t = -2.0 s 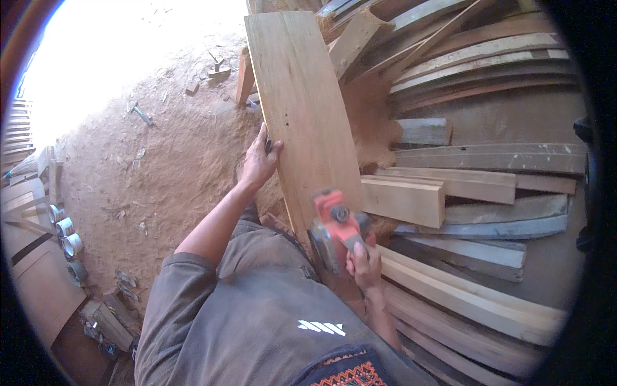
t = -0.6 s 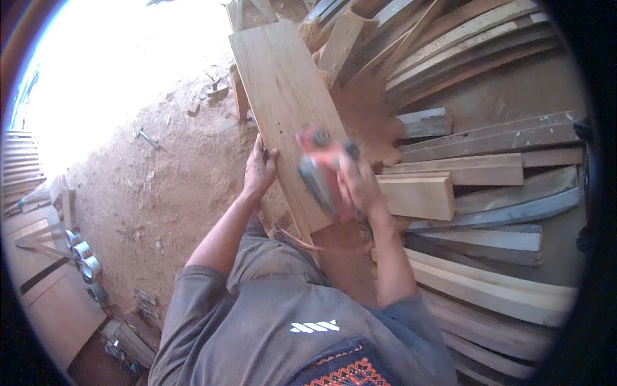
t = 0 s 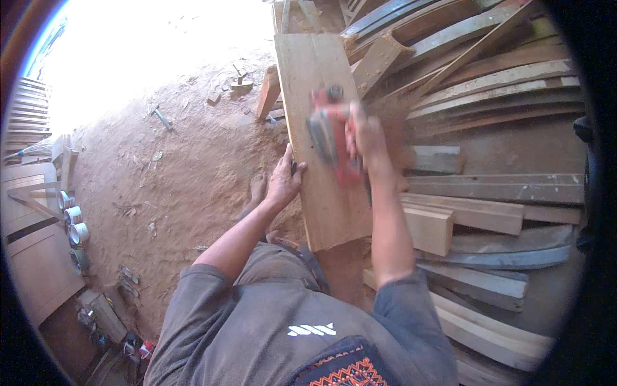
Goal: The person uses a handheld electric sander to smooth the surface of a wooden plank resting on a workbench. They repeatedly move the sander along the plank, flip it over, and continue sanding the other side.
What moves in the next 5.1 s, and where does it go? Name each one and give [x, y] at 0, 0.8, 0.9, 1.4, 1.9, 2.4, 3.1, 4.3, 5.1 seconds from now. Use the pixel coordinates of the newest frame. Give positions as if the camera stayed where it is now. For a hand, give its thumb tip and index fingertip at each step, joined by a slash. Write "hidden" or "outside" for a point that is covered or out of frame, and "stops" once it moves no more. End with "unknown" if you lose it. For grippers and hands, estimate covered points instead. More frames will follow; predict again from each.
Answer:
red and grey electric planer/sander: [335, 133] [316, 178] [314, 121] [350, 256] [348, 125] [375, 237] [361, 248] [354, 296] [344, 316]
wide light wooden plank: [323, 140] [321, 125] [321, 125] [332, 140] [322, 144] [333, 138] [331, 138] [335, 148] [330, 154]
metal try square with dark handle: [293, 167] [292, 165] [291, 164] [290, 163] [285, 162] [279, 161] [280, 157] [280, 149] [289, 207]
left hand: [304, 165]/[288, 144] [208, 203]/[198, 196] [235, 187]/[225, 177] [302, 162]/[288, 137] [296, 160]/[282, 136] [293, 161]/[281, 139] [293, 161]/[281, 137] [297, 154]/[286, 140] [307, 216]/[299, 204]
right hand: [356, 102]/[349, 131] [341, 162]/[335, 186] [332, 91]/[313, 108] [369, 265]/[359, 282] [358, 97]/[351, 123] [382, 246]/[371, 259] [367, 257]/[356, 257] [361, 296]/[347, 304] [371, 297]/[373, 296]

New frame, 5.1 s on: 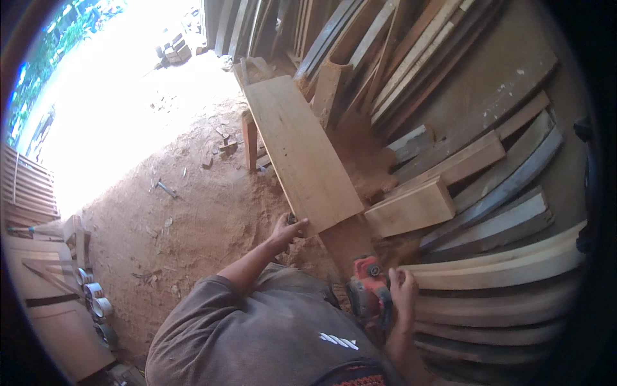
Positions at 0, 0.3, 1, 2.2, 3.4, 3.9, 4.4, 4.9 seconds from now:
wide light wooden plank: [303, 152] [287, 162] [336, 158] [281, 161] [299, 155] stops
metal try square with dark handle: [291, 219] [256, 231] [276, 235] [242, 223] hidden [226, 216] [316, 208] [318, 208]
left hand: [307, 219]/[300, 216] [271, 233]/[269, 233] [322, 263]/[328, 242] [256, 223]/[251, 212] [285, 238]/[272, 232] [214, 228]/[212, 218] [292, 217]/[294, 209] [290, 220]/[292, 214]
right hand: [392, 270]/[396, 271] [305, 230]/[313, 217] [357, 215]/[372, 201] [296, 244]/[302, 256] [324, 221]/[328, 233] [325, 225]/[332, 231] [384, 270]/[385, 272] [378, 296]/[368, 304]

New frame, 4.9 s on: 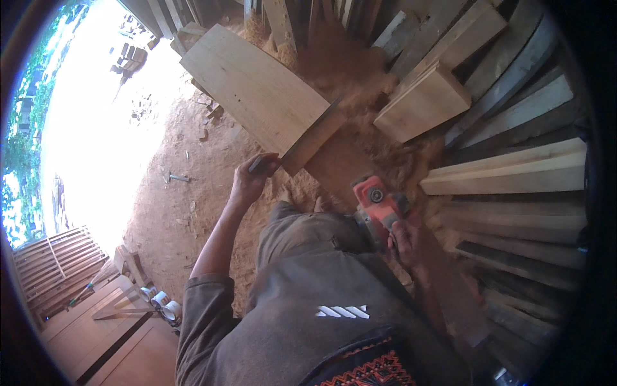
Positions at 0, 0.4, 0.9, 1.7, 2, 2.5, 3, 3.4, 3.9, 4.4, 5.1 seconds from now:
red and grey electric planer/sander: [382, 211] [363, 198] [291, 158] [309, 159] [261, 117] [304, 127] [247, 78] [324, 119] [265, 74] [330, 155] [235, 74]
metal try square with dark handle: [299, 141] [301, 140] [207, 184] [239, 198] [263, 157] [263, 141] [265, 144] [258, 144] [258, 148] [254, 144] [261, 144]
left hand: [272, 164]/[275, 156] [276, 162]/[278, 156] [199, 211]/[197, 205] [226, 198]/[230, 200] [267, 148]/[267, 147] [271, 135]/[249, 123] [271, 137]/[252, 128] [266, 135]/[248, 126] [267, 144]/[251, 133] [261, 136]/[248, 128] [268, 134]/[252, 123]
right hand: [395, 224]/[388, 233] [377, 212]/[377, 215] [308, 152]/[321, 169] [338, 153]/[347, 176] [282, 97]/[297, 119] [333, 119]/[347, 143] [253, 52]/[270, 73] [351, 110]/[363, 134] [262, 53]/[268, 70] [349, 153]/[349, 168] [231, 52]/[239, 70]

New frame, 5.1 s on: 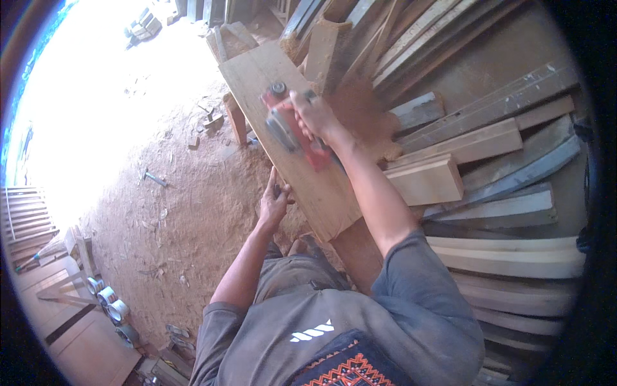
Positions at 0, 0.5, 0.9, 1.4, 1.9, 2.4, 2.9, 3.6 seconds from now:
red and grey electric planer/sander: [293, 124] [370, 260] [373, 277] [373, 274] [372, 272] [373, 269] [355, 258] [274, 131]
metal try square with dark handle: [277, 191] [246, 183] [212, 173] [320, 210] [318, 209] [321, 208] [295, 151] [208, 199]
left hand: [289, 184]/[272, 165] [269, 182]/[255, 169] [165, 192]/[166, 169] [291, 220]/[294, 212] [292, 220]/[294, 215] [287, 215]/[290, 209] [270, 159]/[272, 157] [191, 225]/[193, 219]
right hand: [294, 93]/[292, 115] [386, 260]/[377, 273] [382, 281]/[376, 288] [380, 282]/[373, 279] [378, 280]/[372, 284] [379, 281]/[375, 276] [368, 268]/[364, 268] [267, 96]/[265, 118]

